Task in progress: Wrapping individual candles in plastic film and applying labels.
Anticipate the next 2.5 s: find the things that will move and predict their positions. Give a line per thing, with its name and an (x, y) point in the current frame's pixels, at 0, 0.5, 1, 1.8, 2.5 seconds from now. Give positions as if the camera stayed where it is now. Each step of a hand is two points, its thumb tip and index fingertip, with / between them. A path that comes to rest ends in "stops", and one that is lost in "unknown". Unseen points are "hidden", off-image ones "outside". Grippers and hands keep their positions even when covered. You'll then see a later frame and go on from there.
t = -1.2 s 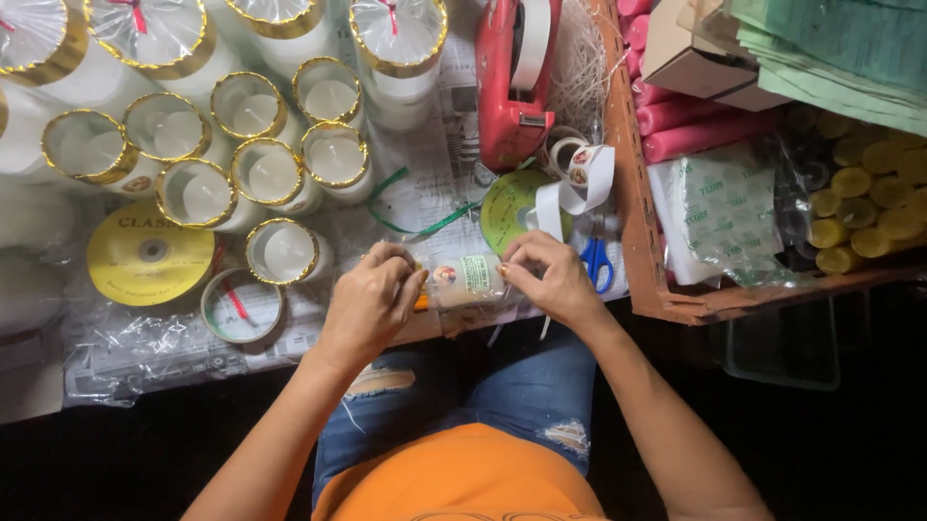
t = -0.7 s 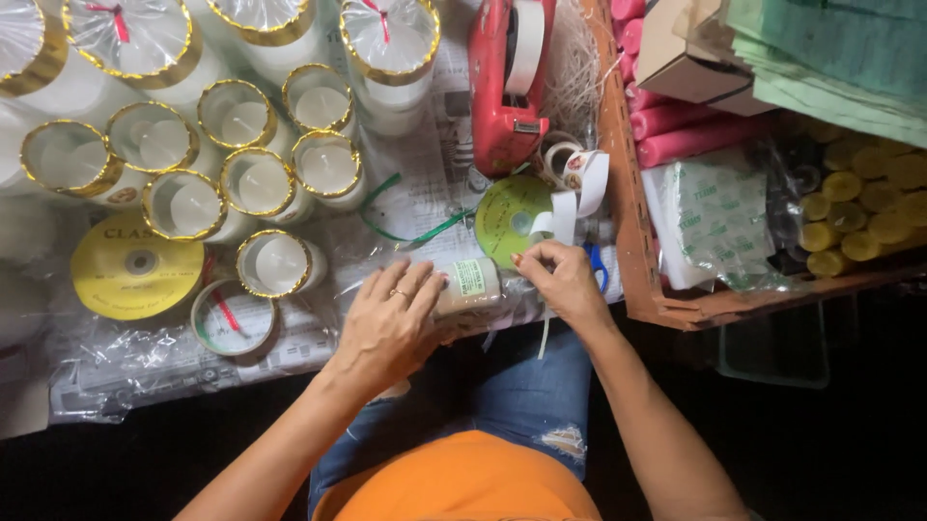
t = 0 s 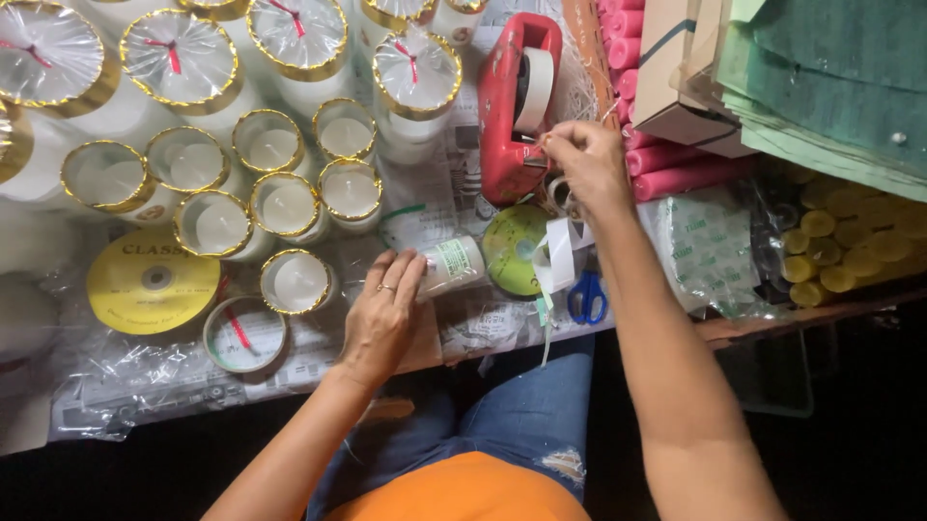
left hand: (409, 283)/(422, 257) (422, 286)/(428, 254) (421, 292)/(427, 263) (425, 284)/(427, 253) (425, 299)/(411, 256)
right hand: (548, 145)/(545, 140) (508, 218)/(503, 218) (467, 239)/(472, 220) (545, 180)/(542, 180) (434, 264)/(442, 258)

